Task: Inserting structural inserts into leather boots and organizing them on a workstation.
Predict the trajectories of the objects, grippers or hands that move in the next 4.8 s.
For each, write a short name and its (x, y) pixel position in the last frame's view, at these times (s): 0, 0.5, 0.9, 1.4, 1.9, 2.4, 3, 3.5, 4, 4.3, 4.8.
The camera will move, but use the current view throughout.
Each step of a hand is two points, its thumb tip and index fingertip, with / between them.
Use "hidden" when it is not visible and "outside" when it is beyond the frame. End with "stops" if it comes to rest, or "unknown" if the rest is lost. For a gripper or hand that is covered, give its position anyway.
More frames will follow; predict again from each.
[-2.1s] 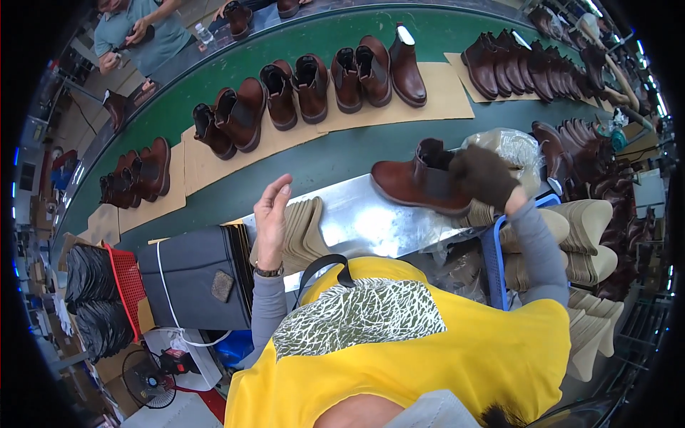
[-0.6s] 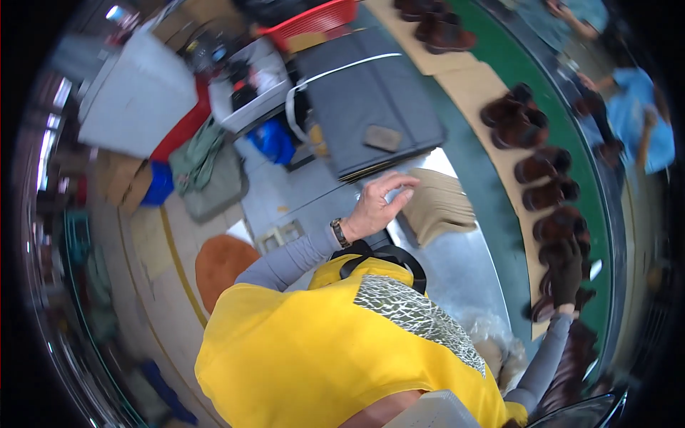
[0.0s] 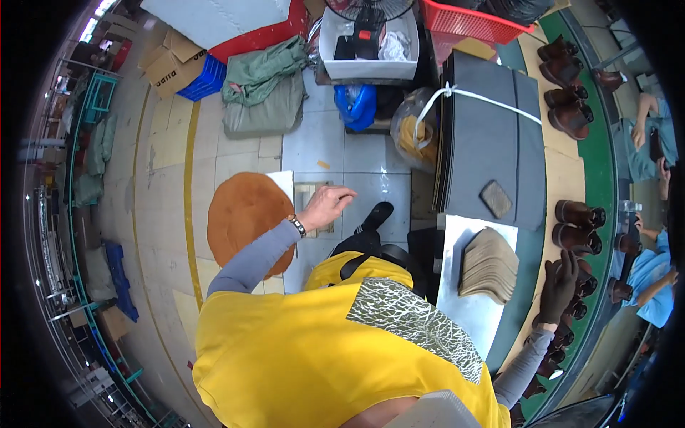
clear plastic bottle with red label: hidden hidden outside outside outside outside (522, 117) (528, 127) (525, 140) stops
yellow bottle cap: hidden hidden outside outside outside hidden (573, 80) (596, 103) (600, 110) (594, 107) (593, 104)
left hand: (351, 200)/(356, 194) (343, 376)/(387, 371) (336, 297)/(378, 290) outside outside unknown
right hand: (551, 264)/(564, 252) (517, 202)/(531, 177) (475, 171)/(485, 142) (471, 124)/(499, 110) (468, 123)/(495, 112) (471, 91)/(502, 66) (511, 145)/(552, 101) (547, 131)/(569, 104) (559, 134)/(579, 127) (552, 132)/(569, 121) (554, 126)/(565, 115)

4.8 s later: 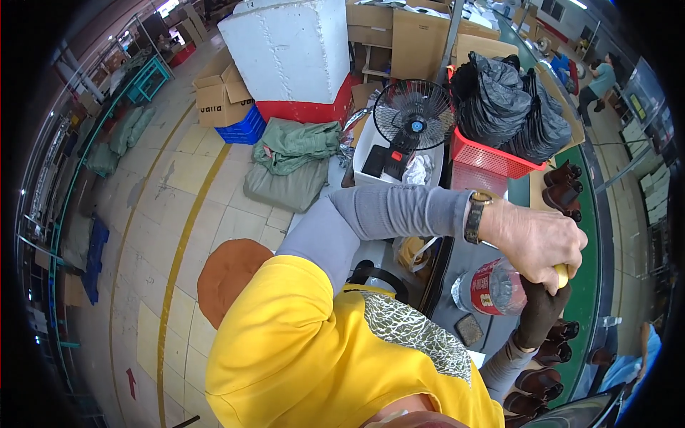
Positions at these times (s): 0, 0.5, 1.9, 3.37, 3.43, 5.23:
clear plastic bottle with red label: (499, 288) (499, 286) (496, 286) (455, 200) (452, 189) (486, 101)
yellow bottle cap: (559, 275) (555, 275) hidden (365, 181) (360, 172) (362, 64)
left hand: (548, 299)/(561, 274) (543, 300)/(561, 275) (541, 296)/(560, 269) (362, 155)/(413, 156) (358, 147)/(411, 145) (344, 38)/(398, 40)
right hand: (531, 276)/(544, 266) (530, 270)/(554, 254) (534, 268)/(557, 254) (408, 347)/(434, 317) (403, 351)/(411, 334) unknown

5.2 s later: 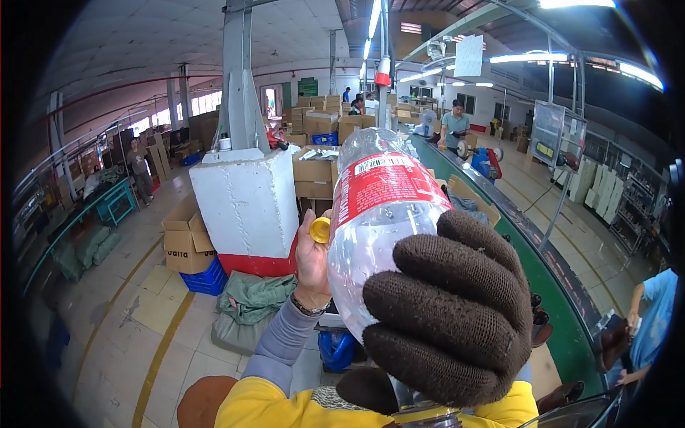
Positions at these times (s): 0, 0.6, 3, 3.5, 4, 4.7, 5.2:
clear plastic bottle with red label: (387, 235) (395, 255) (404, 219) (405, 223) (405, 271) (401, 258) (409, 226)
yellow bottle cap: (321, 230) (329, 256) (324, 206) (328, 213) (345, 266) (339, 253) (328, 212)
left hand: (308, 213)/(338, 212) (316, 235)/(341, 248) (307, 186)/(331, 205) (311, 191)/(336, 210) (333, 246)/(351, 260) (325, 234)/(344, 251) (319, 190)/(342, 210)

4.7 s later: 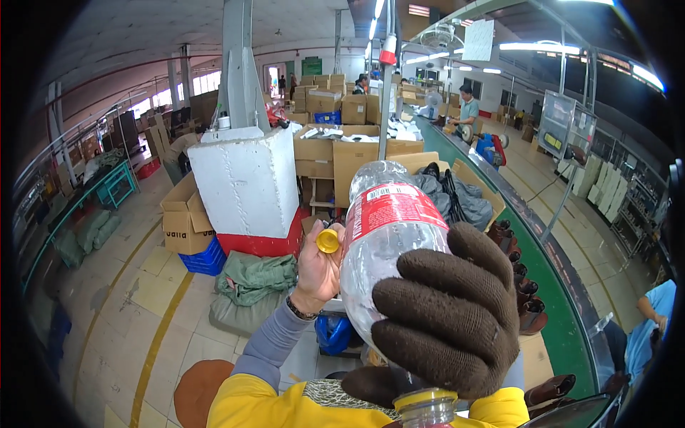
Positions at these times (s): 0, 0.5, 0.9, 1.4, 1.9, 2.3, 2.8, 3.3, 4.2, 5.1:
clear plastic bottle with red label: (394, 251) (403, 219) (416, 236) (421, 282) (434, 303) (436, 315) (438, 315) (439, 316) (438, 311) (439, 319)
yellow bottle cap: (329, 241) (316, 198) (327, 218) (357, 302) (388, 254) (471, 273) (474, 270) (474, 270) (472, 276) (474, 285)
left hand: (314, 220)/(334, 239) (306, 174)/(331, 195) (311, 194)/(339, 217) (348, 280)/(370, 296) (387, 254)/(394, 251) (476, 287)/(476, 269) (477, 287)/(486, 280) (473, 279)/(498, 261) (471, 290)/(468, 270) (471, 302)/(477, 285)
right hand: (349, 372)/(368, 336) (370, 412)/(423, 373) (382, 376)/(428, 344) (405, 305)/(437, 259) (436, 271)/(441, 266) (450, 285)/(457, 275) (461, 281)/(464, 269) (463, 282)/(465, 271) (447, 288)/(455, 278) (455, 296)/(459, 281)

